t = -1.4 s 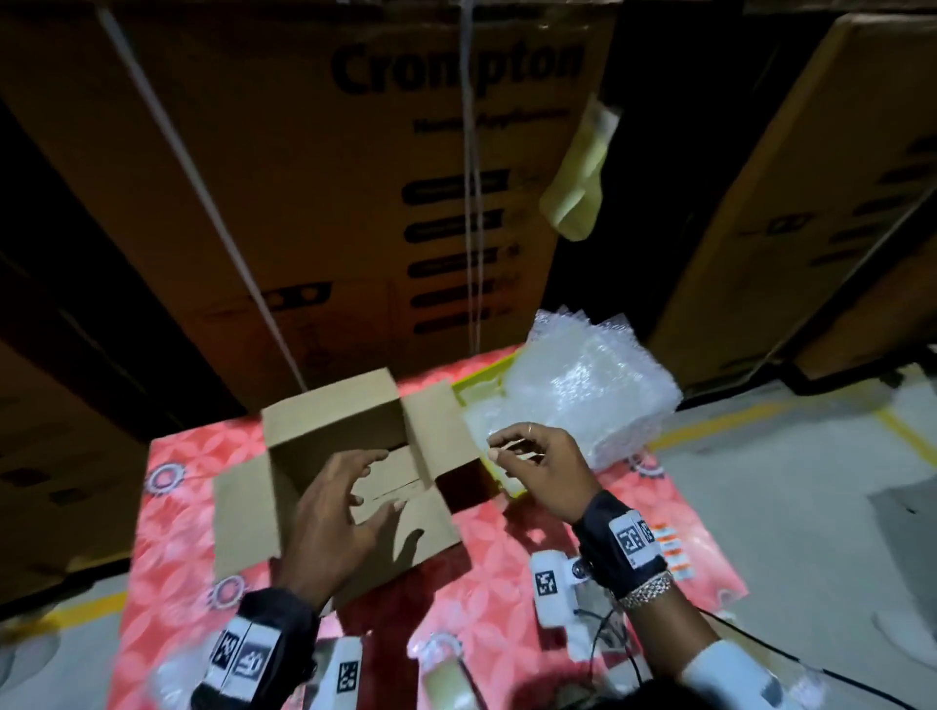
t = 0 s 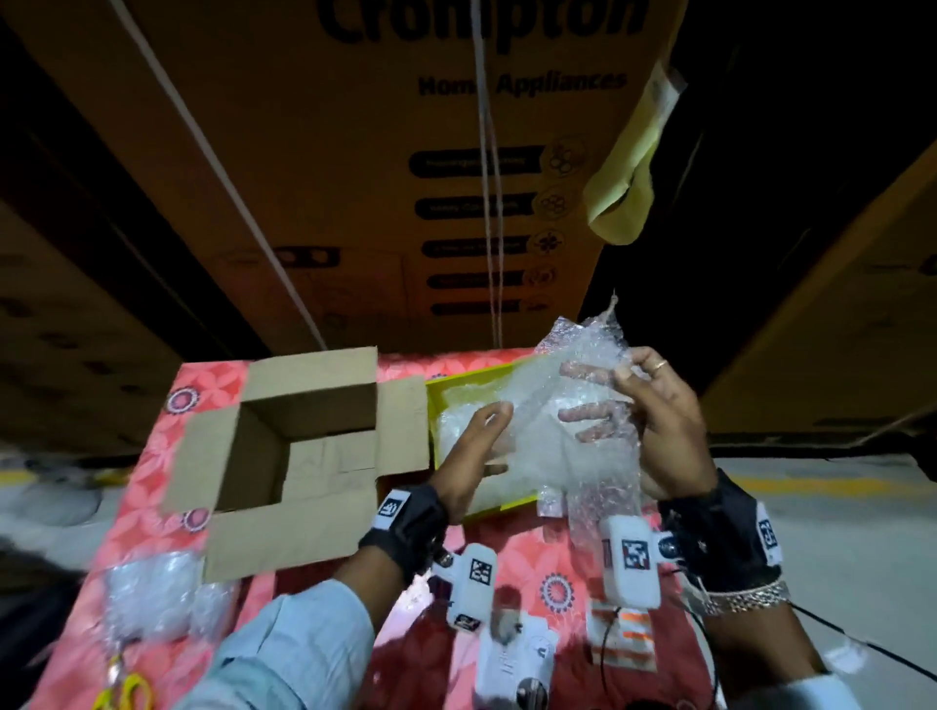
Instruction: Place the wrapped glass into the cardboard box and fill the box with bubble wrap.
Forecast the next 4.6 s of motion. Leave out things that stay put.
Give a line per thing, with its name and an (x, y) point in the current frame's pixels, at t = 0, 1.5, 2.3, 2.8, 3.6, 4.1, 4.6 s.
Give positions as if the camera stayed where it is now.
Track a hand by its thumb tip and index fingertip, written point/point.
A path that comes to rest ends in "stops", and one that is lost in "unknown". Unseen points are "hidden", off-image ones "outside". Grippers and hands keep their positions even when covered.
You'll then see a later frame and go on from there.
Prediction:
bubble wrap sheet: (578, 425) (247, 458) (278, 457) (273, 472) (268, 467) (327, 468) (264, 489)
left hand: (508, 401)/(511, 399) (227, 465)/(234, 421) (216, 472)/(224, 429) (243, 496)/(224, 430) (237, 492)/(214, 440) (241, 491)/(216, 443) (225, 502)/(207, 443)
right hand: (621, 367)/(622, 367) (324, 413)/(323, 393) (308, 489)/(289, 454) (287, 465)/(284, 450) (305, 434)/(300, 445) (360, 449)/(374, 450) (263, 465)/(276, 462)

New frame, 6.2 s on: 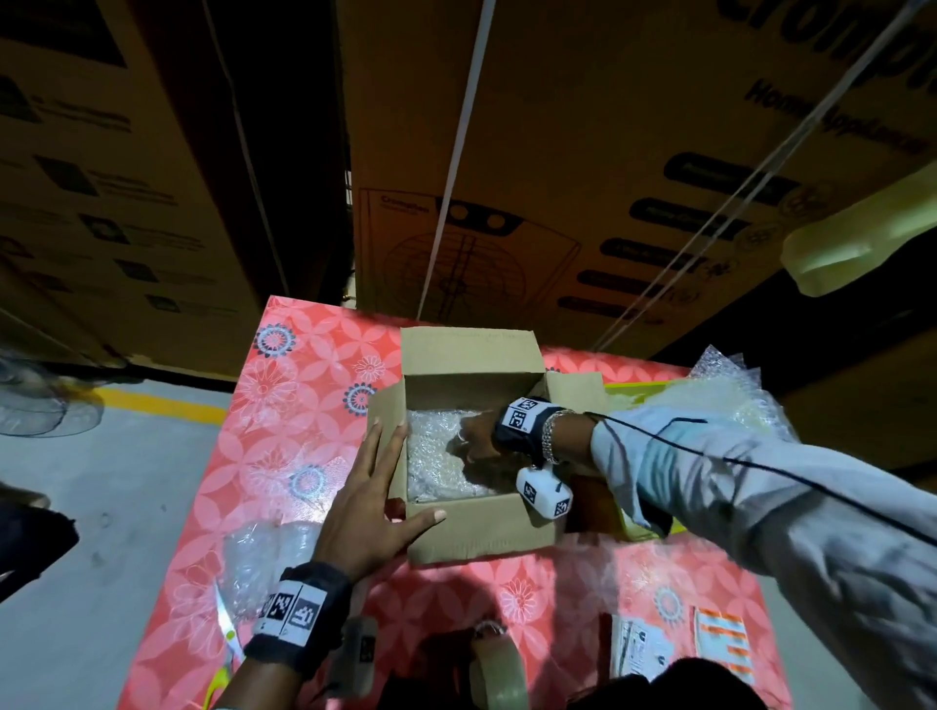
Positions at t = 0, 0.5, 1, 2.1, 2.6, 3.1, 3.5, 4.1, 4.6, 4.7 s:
bubble wrap sheet: (444, 457) (443, 441) (436, 443) (480, 449) stops
bubble wrap sheet: hidden hidden hidden (728, 449) (728, 449) (728, 449) (735, 454) (714, 453) (849, 474) (850, 474)
left hand: (444, 518)/(403, 424) (443, 509)/(404, 423) (445, 512)/(405, 421) (476, 502)/(454, 433) (684, 529)/(685, 468) (715, 543)/(710, 488) (739, 516)/(726, 463) (711, 515)/(695, 464) (822, 490)/(717, 399) (825, 487)/(733, 393)
right hand: (470, 458)/(470, 447) (448, 467)/(446, 458) (451, 463)/(443, 470) (613, 499)/(606, 489) (818, 497)/(817, 491) (764, 465)/(781, 452) (790, 457)/(805, 456) (769, 377)/(765, 380) (924, 393)/(922, 388) outside

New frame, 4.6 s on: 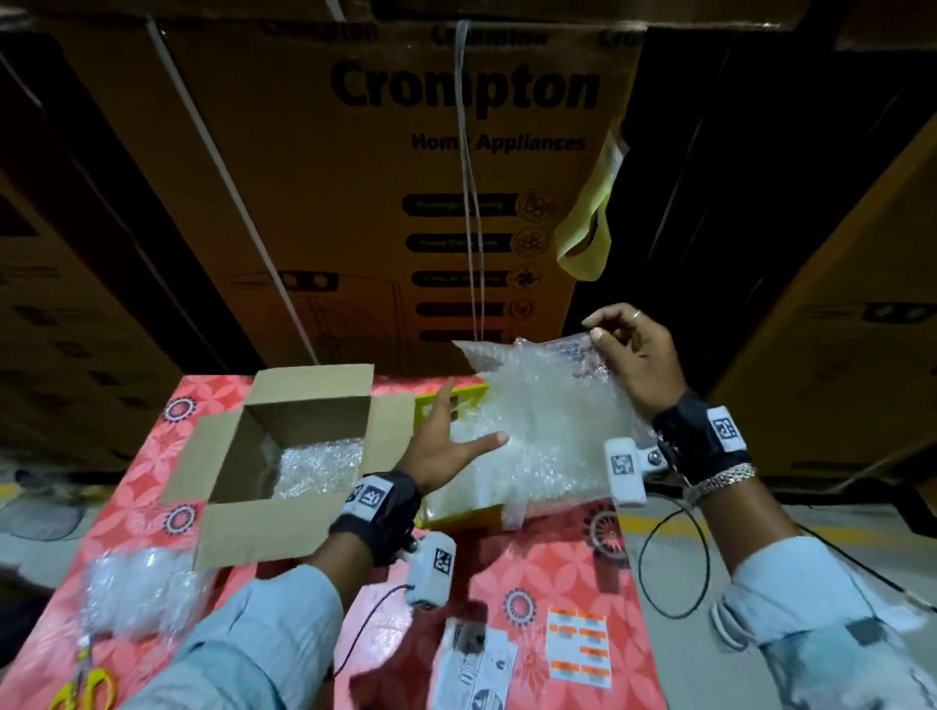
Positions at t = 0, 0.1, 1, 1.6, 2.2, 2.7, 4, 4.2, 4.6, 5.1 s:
bubble wrap sheet: (549, 417) (533, 414) (512, 445) (644, 390) (609, 416) (423, 435) (285, 460) (276, 468) (298, 456) (283, 463)
left hand: (508, 432)/(454, 377) (508, 429)/(457, 368) (469, 391)/(468, 399) (506, 368)/(504, 384) (520, 416)/(528, 431) (394, 443)/(420, 436) (217, 432)/(213, 429) (222, 453)/(212, 420) (230, 485)/(230, 441) (237, 492)/(234, 438)
right hand: (594, 331)/(588, 327) (591, 325)/(584, 322) (554, 390)/(554, 386) (689, 349)/(686, 353) (630, 361)/(622, 366) (401, 347)/(404, 357) (329, 400)/(329, 381) (272, 461)/(266, 427) (281, 481)/(304, 446) (294, 440)/(292, 438)

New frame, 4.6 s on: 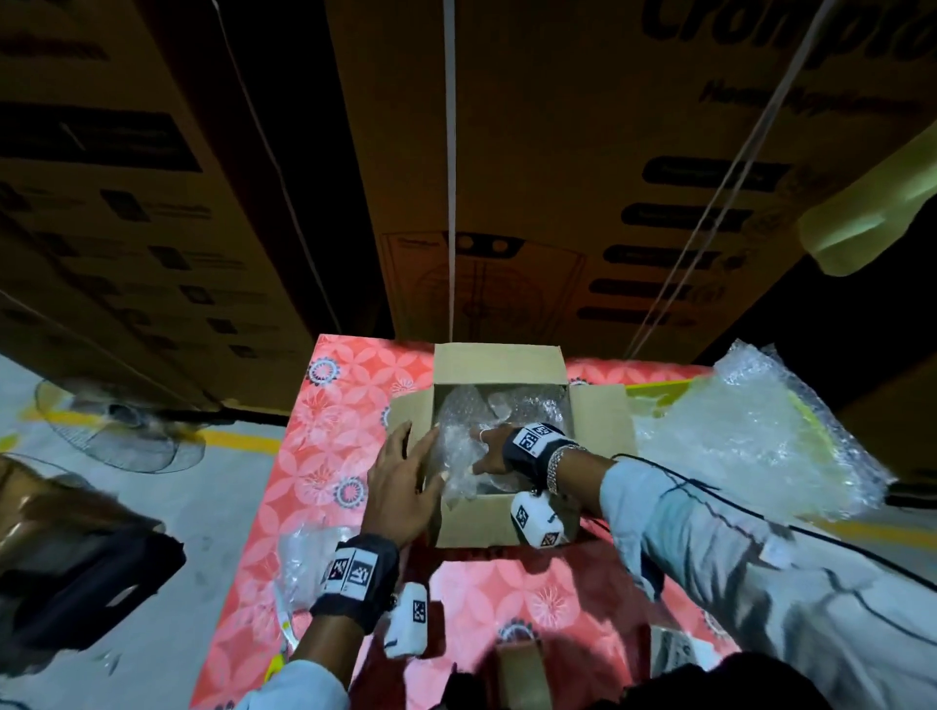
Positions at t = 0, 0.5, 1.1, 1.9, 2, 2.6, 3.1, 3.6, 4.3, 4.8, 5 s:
bubble wrap sheet: (471, 439) (468, 448) (476, 470) (477, 458) (474, 458) (468, 459) (474, 477) (477, 471) (489, 472) stops
left hand: (441, 476)/(433, 426) (442, 482)/(433, 423) (440, 500)/(441, 429) (424, 492)/(438, 437) (421, 495)/(436, 440) (420, 495)/(440, 445) (432, 500)/(428, 439) (447, 492)/(419, 440) (434, 497)/(410, 446) (433, 502)/(421, 450) (434, 502)/(423, 448)
right hand: (469, 468)/(476, 428) (489, 428)/(477, 422) (480, 442)/(472, 436) (485, 502)/(477, 509) (461, 505)/(473, 520) (454, 493)/(450, 503) (483, 443)/(458, 439) (489, 439)/(487, 449) (525, 466)/(541, 465) (533, 461)/(531, 452) (524, 500)/(555, 514)

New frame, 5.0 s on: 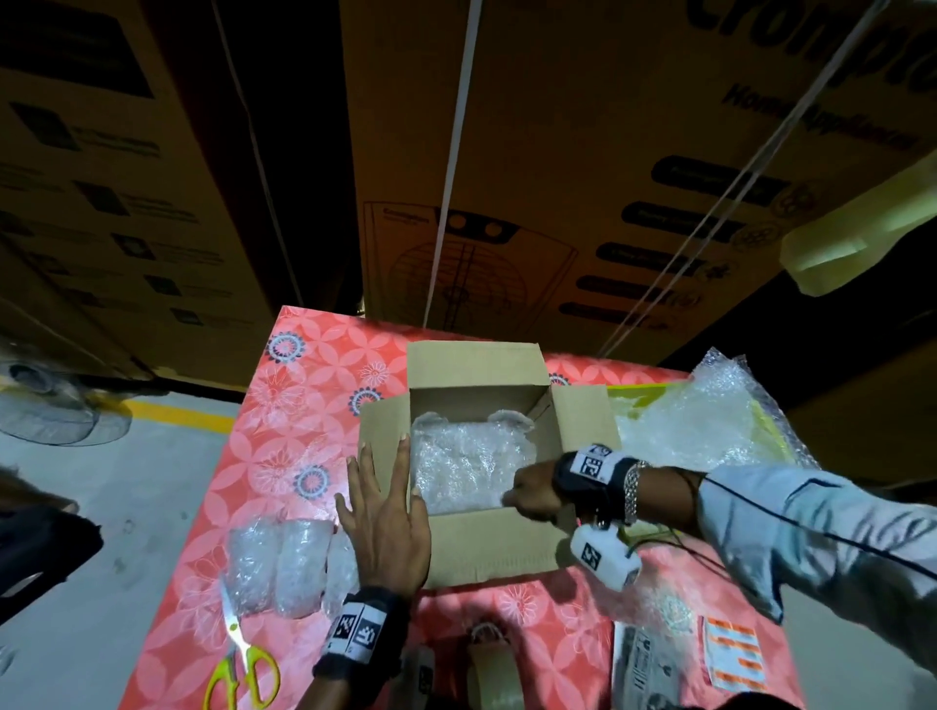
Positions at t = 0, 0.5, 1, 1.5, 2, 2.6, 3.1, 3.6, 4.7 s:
bubble wrap sheet: (468, 463) (460, 453) (450, 472) (467, 466) (456, 467) (453, 464) (454, 453) stops
left hand: (413, 499)/(403, 440) (412, 493)/(401, 437) (412, 484)/(403, 438) (413, 488)/(405, 440) (412, 486)/(404, 438) (402, 488)/(385, 441) (402, 479)/(382, 437) (289, 599)/(266, 547) (286, 617)/(302, 563)
right hand: (504, 498)/(538, 514) (461, 480)/(472, 509) (432, 428)/(428, 428) (494, 431)/(507, 438) (474, 458)/(462, 446) (482, 466)/(480, 478) (509, 509)/(487, 503) (451, 550)/(434, 543) (340, 584)/(373, 525)

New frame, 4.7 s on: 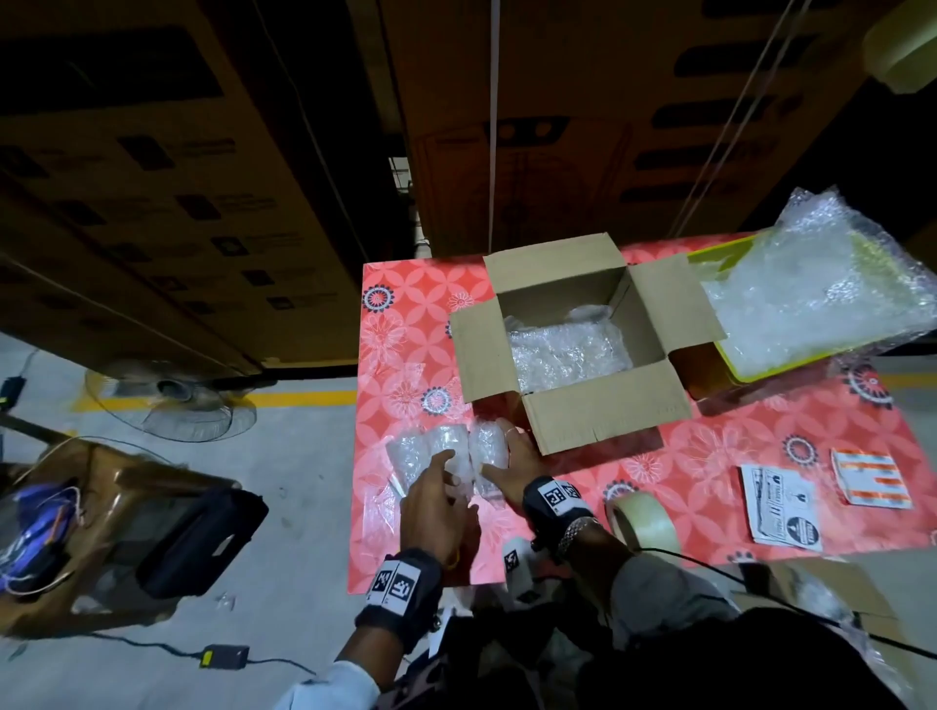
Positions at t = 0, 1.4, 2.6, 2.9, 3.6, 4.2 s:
bubble-wrapped glass: (489, 457) (570, 336) (530, 359) stops
left hand: (454, 495)/(454, 455) (550, 411)/(498, 336) (572, 405)/(507, 338) (572, 405)/(504, 337) (434, 512)/(386, 446) (423, 523)/(393, 453)
right hand: (487, 470)/(499, 422) (564, 341)/(569, 307) (538, 375)/(557, 363) (562, 338)/(558, 323) (456, 467)/(464, 452) (442, 467)/(456, 422)

